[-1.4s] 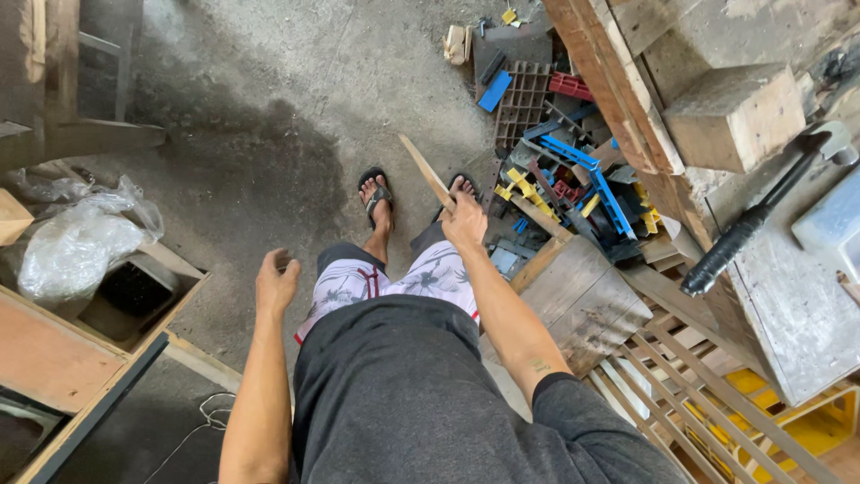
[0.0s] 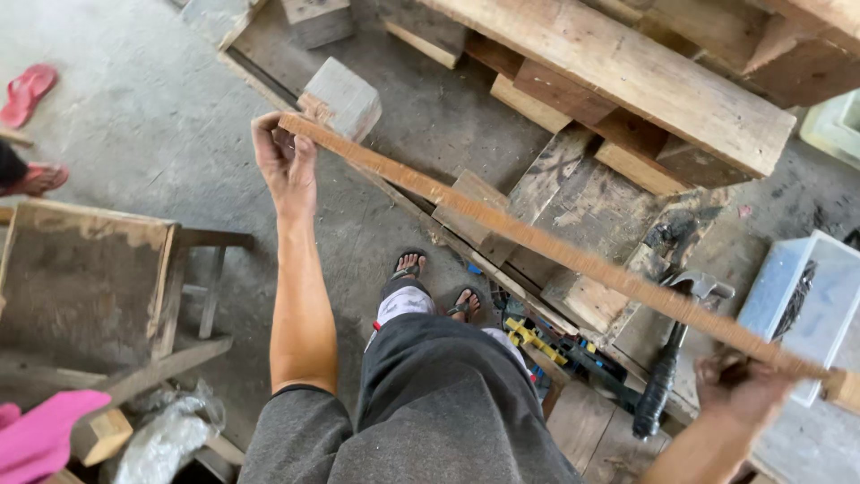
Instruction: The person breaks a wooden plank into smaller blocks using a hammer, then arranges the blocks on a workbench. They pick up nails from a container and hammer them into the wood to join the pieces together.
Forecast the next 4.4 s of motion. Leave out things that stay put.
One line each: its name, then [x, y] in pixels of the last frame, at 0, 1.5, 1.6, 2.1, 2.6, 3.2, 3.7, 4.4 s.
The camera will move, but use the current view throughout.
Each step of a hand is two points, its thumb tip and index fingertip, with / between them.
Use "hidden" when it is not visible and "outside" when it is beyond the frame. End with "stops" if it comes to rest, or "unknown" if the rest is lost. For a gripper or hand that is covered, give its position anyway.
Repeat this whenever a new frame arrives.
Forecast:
long curved wooden plank: [551, 249] [496, 174] [489, 174] [489, 188] [486, 188] [489, 184] [520, 158] [528, 177]
pale wooden block with grey side: [340, 102] [340, 102] [340, 102] [340, 102] [340, 102] [340, 102] [340, 102] [385, 109]
claw hammer with black handle: [669, 352] [669, 352] [669, 352] [669, 352] [669, 352] [669, 352] [669, 352] [684, 337]
left hand: [307, 134]/[294, 123] [310, 118]/[305, 103] [308, 116]/[303, 102] [327, 73]/[330, 60] [348, 76]/[347, 60] [353, 119]/[350, 129] [396, 152]/[333, 83] [406, 173]/[390, 157]
right hand: [830, 376]/[755, 350] [506, 181]/[522, 156] [495, 172]/[507, 144] [533, 260]/[581, 207] [600, 312]/[657, 312] [519, 263]/[554, 201] [571, 227]/[587, 200] [685, 371]/[698, 366]

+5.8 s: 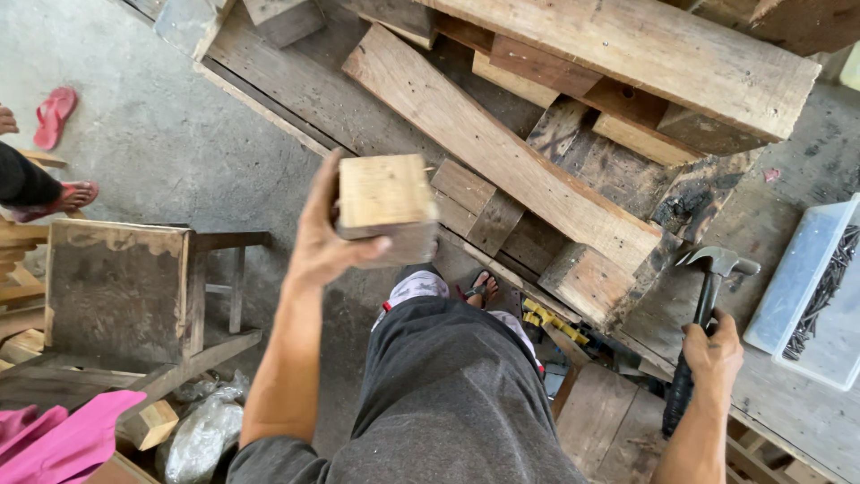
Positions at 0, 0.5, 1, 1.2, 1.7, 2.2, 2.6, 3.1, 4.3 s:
pale wooden block with grey side: [387, 206] [328, 159] [373, 127] [375, 127] [479, 200] [498, 218] [493, 212] [496, 211] [487, 210]
claw hammer with black handle: [700, 327] [677, 364] [450, 325] [444, 333] [464, 342] [474, 306] [563, 369] [482, 320] [555, 364]
left hand: [384, 252]/[343, 155] [329, 186]/[353, 120] [392, 190]/[420, 111] [398, 184]/[426, 103] [454, 241]/[525, 171] [435, 243]/[497, 165] [432, 243]/[494, 167] [431, 245]/[494, 170] [428, 239]/[489, 163]
right hand: [693, 326]/[716, 312] [707, 367]/[704, 357] [452, 340]/[463, 327] [445, 345]/[453, 333] [459, 342]/[473, 327] [468, 310]/[470, 301] [530, 377]/[537, 350] [457, 306]/[465, 297] [521, 366]/[514, 348]

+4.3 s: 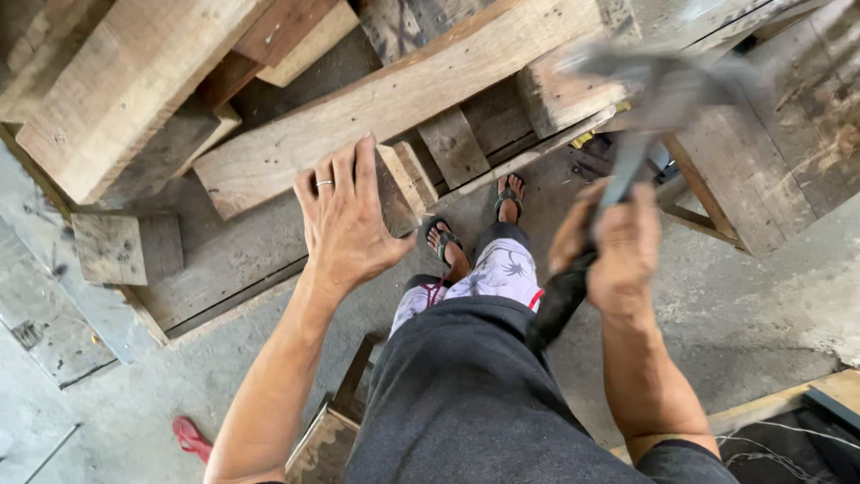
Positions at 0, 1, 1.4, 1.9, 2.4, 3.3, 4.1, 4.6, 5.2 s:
pale wooden block with grey side: [390, 188] [380, 190] [377, 191] [373, 193] [348, 184] [341, 217] [385, 200] [376, 191] [386, 208]
claw hammer with black handle: [615, 195] [603, 207] [522, 233] [540, 221] [512, 243] [479, 262] [461, 244] [519, 300] [469, 261]
left hand: [413, 237]/[362, 135] [401, 233]/[351, 134] [397, 237]/[350, 133] [394, 240]/[344, 136] [371, 229]/[304, 137] [377, 250]/[307, 177] [400, 236]/[373, 146] [402, 230]/[362, 151] [399, 244]/[372, 176]
right hand: [598, 220]/[575, 215] [576, 218]/[559, 214] [517, 227]/[510, 229] [530, 221]/[521, 223] [505, 225]/[502, 232] [493, 237]/[497, 222] [470, 232]/[488, 216] [499, 263]/[506, 238] [473, 229]/[492, 222]

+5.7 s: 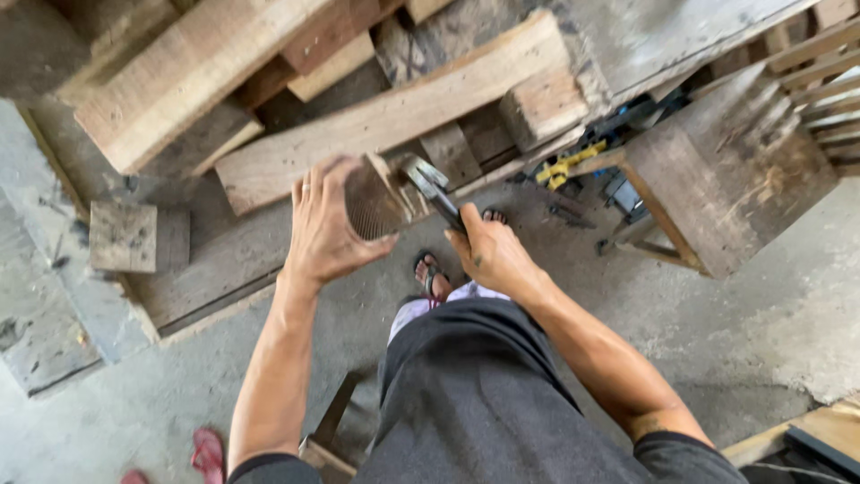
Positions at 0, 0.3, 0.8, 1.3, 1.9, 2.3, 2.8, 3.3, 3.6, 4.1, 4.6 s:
pale wooden block with grey side: [374, 199] [377, 188] [373, 183] [366, 195] [351, 216] [299, 231] [292, 252] [357, 285] [356, 279] [346, 275] [373, 320]
brown wooden block: [407, 186] [407, 186] [407, 186] [407, 186] [407, 186] [345, 187] [345, 202] [390, 263] [396, 275] [442, 205] [458, 263]
claw hammer with black handle: [457, 222] [468, 214] [478, 202] [478, 217] [476, 225] [458, 210] [384, 161] stops
left hand: [395, 235]/[359, 152] [386, 239]/[357, 139] [384, 227]/[338, 136] [383, 235]/[343, 148] [369, 258]/[324, 203] [317, 259]/[245, 215] [300, 287]/[235, 230] [329, 269]/[367, 249] [324, 251]/[369, 251] [344, 310]/[297, 250] [374, 385]/[367, 333]
right hand: [450, 233]/[467, 225] [460, 228]/[474, 216] [470, 214]/[483, 204] [468, 224]/[480, 207] [476, 239]/[494, 235] [457, 225]/[468, 216] [412, 241]/[392, 120] [450, 280]/[375, 233] [462, 271]/[384, 293] [469, 200]/[444, 155] [460, 225]/[416, 236]

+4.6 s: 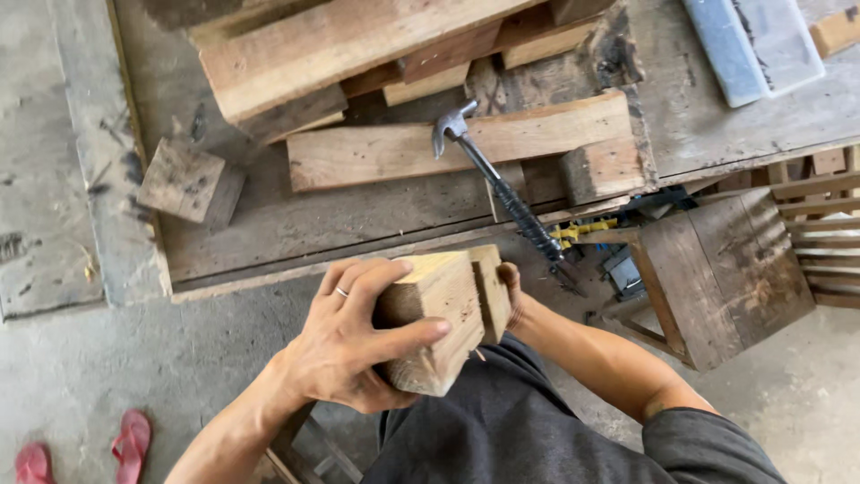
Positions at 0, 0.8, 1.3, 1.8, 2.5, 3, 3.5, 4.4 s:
pale wooden block with grey side: [427, 320] [400, 266] [403, 279] [400, 266] [378, 220] [421, 192] [440, 198] [491, 136]
brown wooden block: [489, 292] [481, 240] [482, 252] [484, 240] [411, 198] [439, 178] [459, 181] [516, 100]
claw hammer with black handle: [500, 188] [500, 188] [500, 188] [500, 188] [489, 168] [779, 304] [658, 250] [611, 201]
left hand: [405, 386]/[430, 328] [390, 300]/[357, 227] [411, 311]/[354, 240] [385, 282]/[350, 225] [395, 260]/[359, 202] [438, 227]/[383, 154] [446, 242]/[406, 167] [492, 186]/[475, 105]
right hand: [498, 257]/[450, 257] [504, 258]/[488, 184] [498, 284]/[504, 191] [497, 269]/[509, 175] [493, 194]/[510, 164] [695, 279]/[679, 244] [590, 269]/[589, 268] [592, 227]/[599, 221]

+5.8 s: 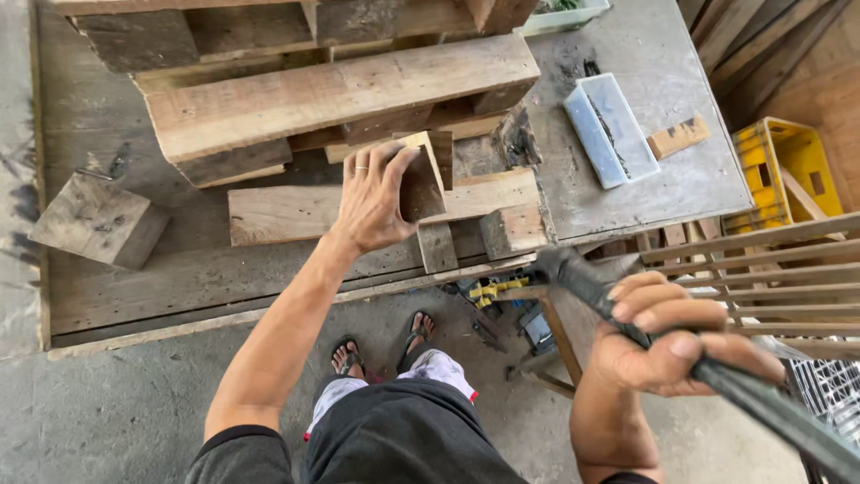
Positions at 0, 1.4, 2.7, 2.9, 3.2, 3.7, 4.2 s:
pale wooden block with grey side: [417, 179] [437, 180] [199, 284] [178, 286] [190, 267] stops
brown wooden block: [442, 159] hidden [401, 171] [401, 171] [401, 171] [401, 171] [399, 214]
claw hammer with black handle: [719, 376] [484, 265] [477, 316] [481, 313] [493, 319] [525, 317] [532, 301]
left hand: [414, 219]/[411, 149] [432, 238]/[416, 185] [227, 306]/[121, 299] [213, 298]/[115, 307] [228, 291]/[134, 308] [442, 172]/[345, 159] [417, 252]/[371, 210]
right hand: [636, 309]/[655, 315] [473, 270]/[480, 267] [469, 335]/[477, 331] [470, 330]/[477, 327] [478, 327]/[483, 327] [520, 318]/[519, 317] [527, 303]/[529, 290]

